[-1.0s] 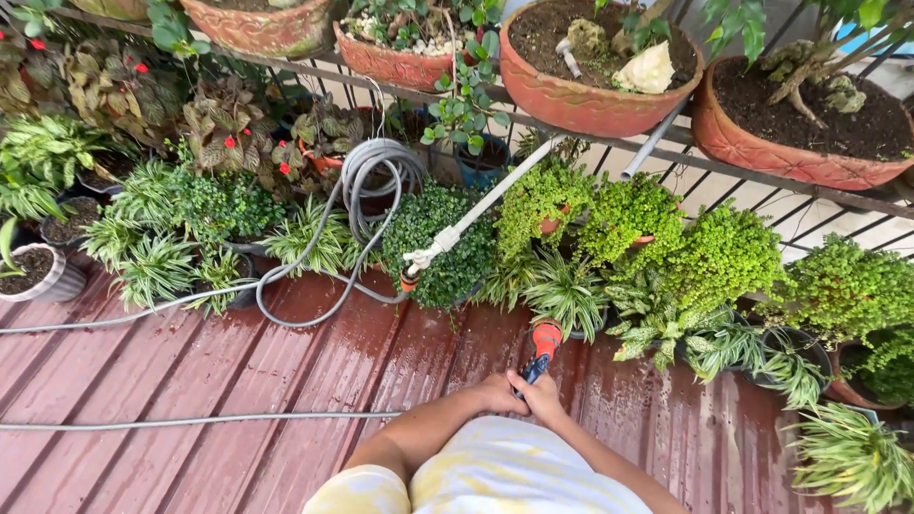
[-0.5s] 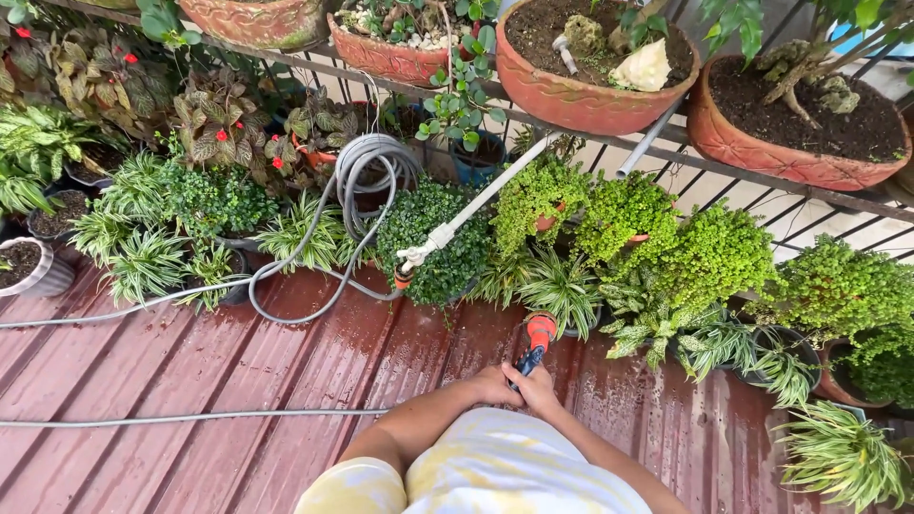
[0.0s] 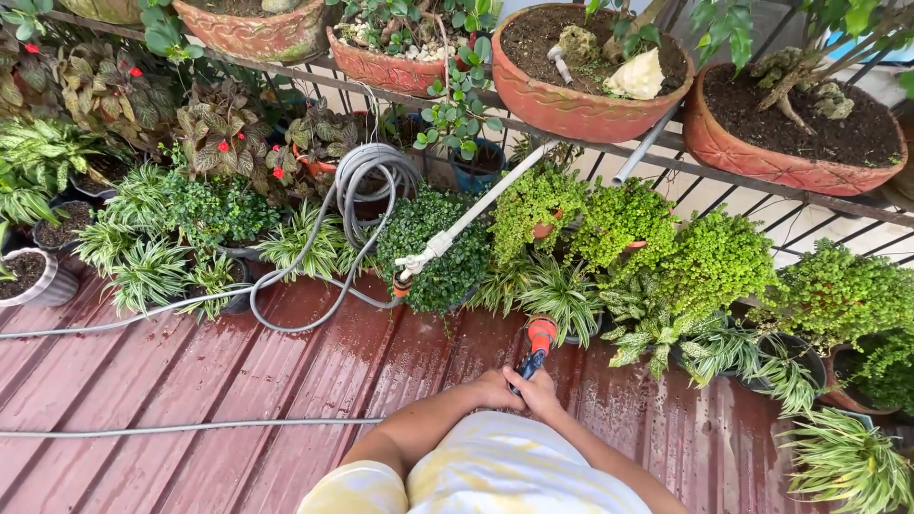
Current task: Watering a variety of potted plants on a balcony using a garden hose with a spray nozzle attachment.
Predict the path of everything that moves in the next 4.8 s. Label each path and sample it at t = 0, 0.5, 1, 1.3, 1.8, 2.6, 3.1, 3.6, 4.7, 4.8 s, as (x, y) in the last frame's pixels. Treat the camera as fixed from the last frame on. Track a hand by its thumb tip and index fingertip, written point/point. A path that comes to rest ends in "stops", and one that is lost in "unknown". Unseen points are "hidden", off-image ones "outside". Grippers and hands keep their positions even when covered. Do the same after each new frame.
orange and black garden hose spray nozzle: (538, 347) (539, 348) (534, 350) (536, 353) (538, 353) (540, 347) (538, 344) (551, 307) (582, 340) (581, 339)
left hand: (526, 413)/(515, 386) (526, 414)/(514, 384) (524, 419)/(511, 388) (525, 423)/(510, 394) (526, 417)/(515, 396) (528, 409)/(524, 394) (524, 407)/(518, 394) (553, 385)/(539, 353) (506, 382)/(507, 353) (498, 385)/(502, 356)
right hand: (504, 371)/(518, 378) (505, 372)/(517, 380) (499, 376)/(512, 385) (500, 379)/(512, 386) (505, 376)/(518, 390) (505, 371)/(518, 383) (503, 367)/(519, 380) (515, 333)/(529, 336) (544, 358)/(553, 358) (545, 358)/(553, 359)

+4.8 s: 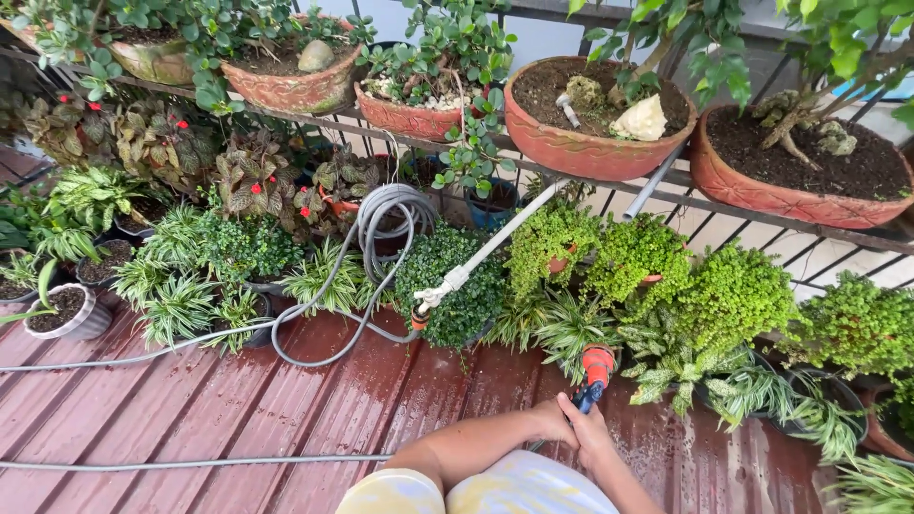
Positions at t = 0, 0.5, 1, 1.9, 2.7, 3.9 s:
orange and black garden hose spray nozzle: (596, 377) (594, 380) (645, 370) (637, 444) (607, 448) (609, 444)
left hand: (512, 423)/(516, 394) (566, 411)/(567, 382) (596, 421)/(603, 395) (586, 492)/(596, 462) (559, 500)/(567, 471) (564, 506)/(568, 491)
right hand: (560, 396)/(568, 398) (562, 398)/(564, 402) (598, 385)/(610, 382) (588, 435)/(597, 444) (561, 440)/(570, 453) (562, 450)/(576, 459)

